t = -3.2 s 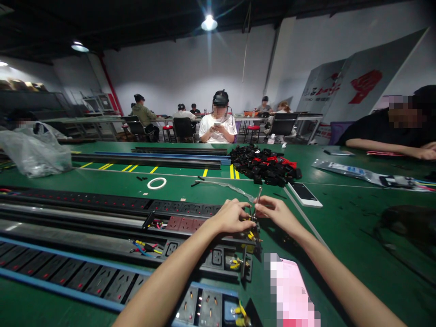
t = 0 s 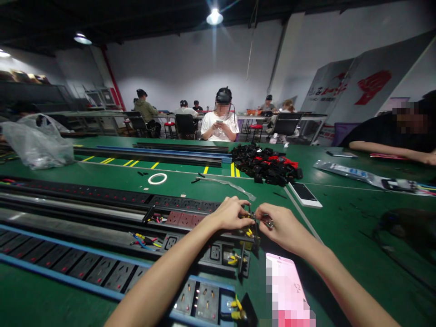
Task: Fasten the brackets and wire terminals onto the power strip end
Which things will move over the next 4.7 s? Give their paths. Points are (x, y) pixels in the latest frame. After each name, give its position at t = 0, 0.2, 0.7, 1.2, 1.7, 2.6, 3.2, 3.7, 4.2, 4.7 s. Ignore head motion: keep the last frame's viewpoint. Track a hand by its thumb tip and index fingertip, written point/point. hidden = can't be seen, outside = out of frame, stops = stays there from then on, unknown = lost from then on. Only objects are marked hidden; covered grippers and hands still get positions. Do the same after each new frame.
small silver metal wrench: (268, 223) (263, 232) (264, 202) (252, 200) (270, 190) (267, 238) (265, 247) (265, 233) (258, 196) (264, 196)
right hand: (266, 223)/(259, 224) (271, 230)/(255, 227) (257, 209)/(256, 206) (248, 204)/(250, 201) (262, 196)/(266, 193) (262, 230)/(259, 229) (262, 233)/(258, 238) (261, 226)/(258, 227) (252, 204)/(258, 201) (255, 202)/(261, 200)

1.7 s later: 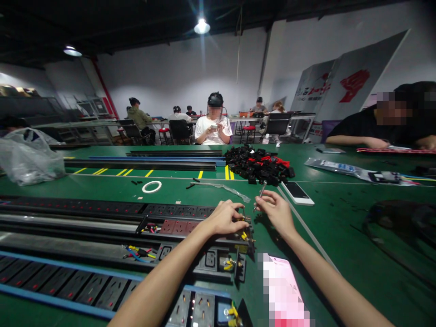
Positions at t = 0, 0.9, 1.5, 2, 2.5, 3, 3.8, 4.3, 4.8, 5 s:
small silver metal wrench: (262, 192) (261, 241) (259, 250) (259, 236) (251, 199) (256, 198) (263, 230) (258, 223) (248, 203) (248, 207)
right hand: (254, 198)/(258, 195) (255, 233)/(252, 232) (256, 236)/(252, 241) (255, 228)/(251, 230) (245, 207)/(251, 203) (248, 205)/(254, 202) (253, 228)/(253, 228) (250, 225)/(250, 224) (243, 209)/(248, 206) (243, 210)/(248, 207)

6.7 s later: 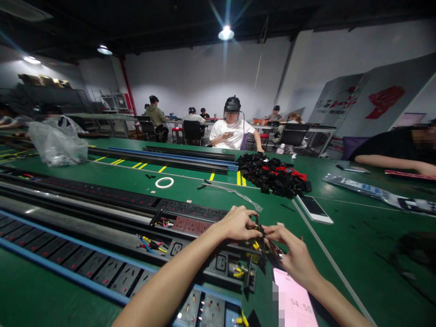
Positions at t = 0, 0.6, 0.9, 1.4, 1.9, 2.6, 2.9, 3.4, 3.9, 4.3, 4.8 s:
small silver metal wrench: (279, 252) (270, 214) (262, 209) (266, 210) (304, 227) (281, 224) (279, 218) (278, 222) (280, 220) (276, 221) (283, 218)
right hand: (268, 241)/(268, 244) (262, 222)/(266, 223) (256, 215)/(262, 212) (260, 215)/(264, 214) (302, 238)/(306, 237) (284, 242)/(282, 239) (269, 228)/(269, 227) (265, 229)/(265, 229) (264, 225)/(271, 232) (268, 229)/(273, 232) (271, 230)/(271, 227)

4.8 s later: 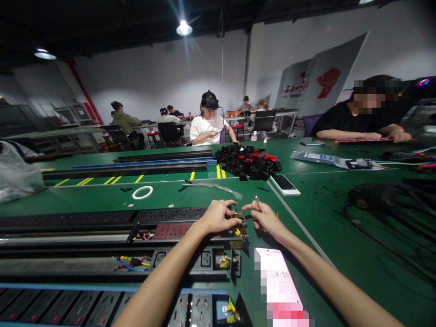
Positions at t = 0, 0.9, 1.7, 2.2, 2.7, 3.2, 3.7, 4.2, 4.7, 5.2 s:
small silver metal wrench: (258, 202) (255, 202) (258, 202) (256, 213) (255, 215) (245, 197) (241, 210) (250, 198) (262, 225) (256, 235)
right hand: (249, 216)/(249, 213) (248, 210)/(250, 213) (249, 201)/(251, 212) (246, 211)/(244, 216) (244, 214)/(244, 219) (238, 194)/(241, 201) (232, 199)/(232, 197) (248, 185)/(253, 197) (252, 225)/(252, 224) (249, 232)/(246, 230)

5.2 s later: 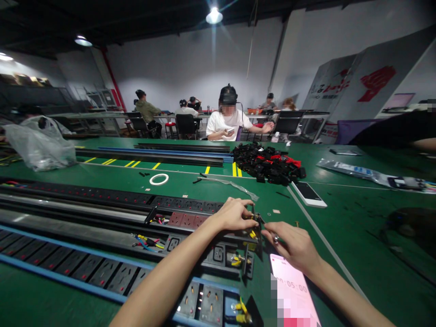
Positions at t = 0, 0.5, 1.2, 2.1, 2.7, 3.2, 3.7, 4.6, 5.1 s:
small silver metal wrench: (275, 239) (273, 245) (275, 245) (274, 224) (265, 200) (254, 209) (264, 195) (277, 208) (277, 216)
right hand: (267, 234)/(263, 232) (265, 239)/(262, 236) (267, 237)/(264, 234) (263, 223)/(264, 224) (259, 193)/(264, 201) (246, 202)/(246, 201) (260, 185)/(258, 195) (267, 209)/(268, 213) (265, 216)/(265, 219)

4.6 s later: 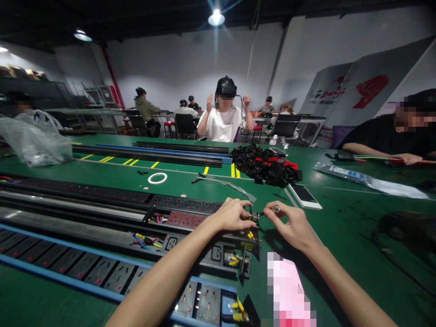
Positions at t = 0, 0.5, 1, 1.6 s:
small silver metal wrench: (275, 209) (274, 217) (274, 219) (273, 222)
right hand: (265, 210)/(265, 213) (263, 216)/(263, 220) (264, 220)/(263, 221) (263, 221)/(261, 221)

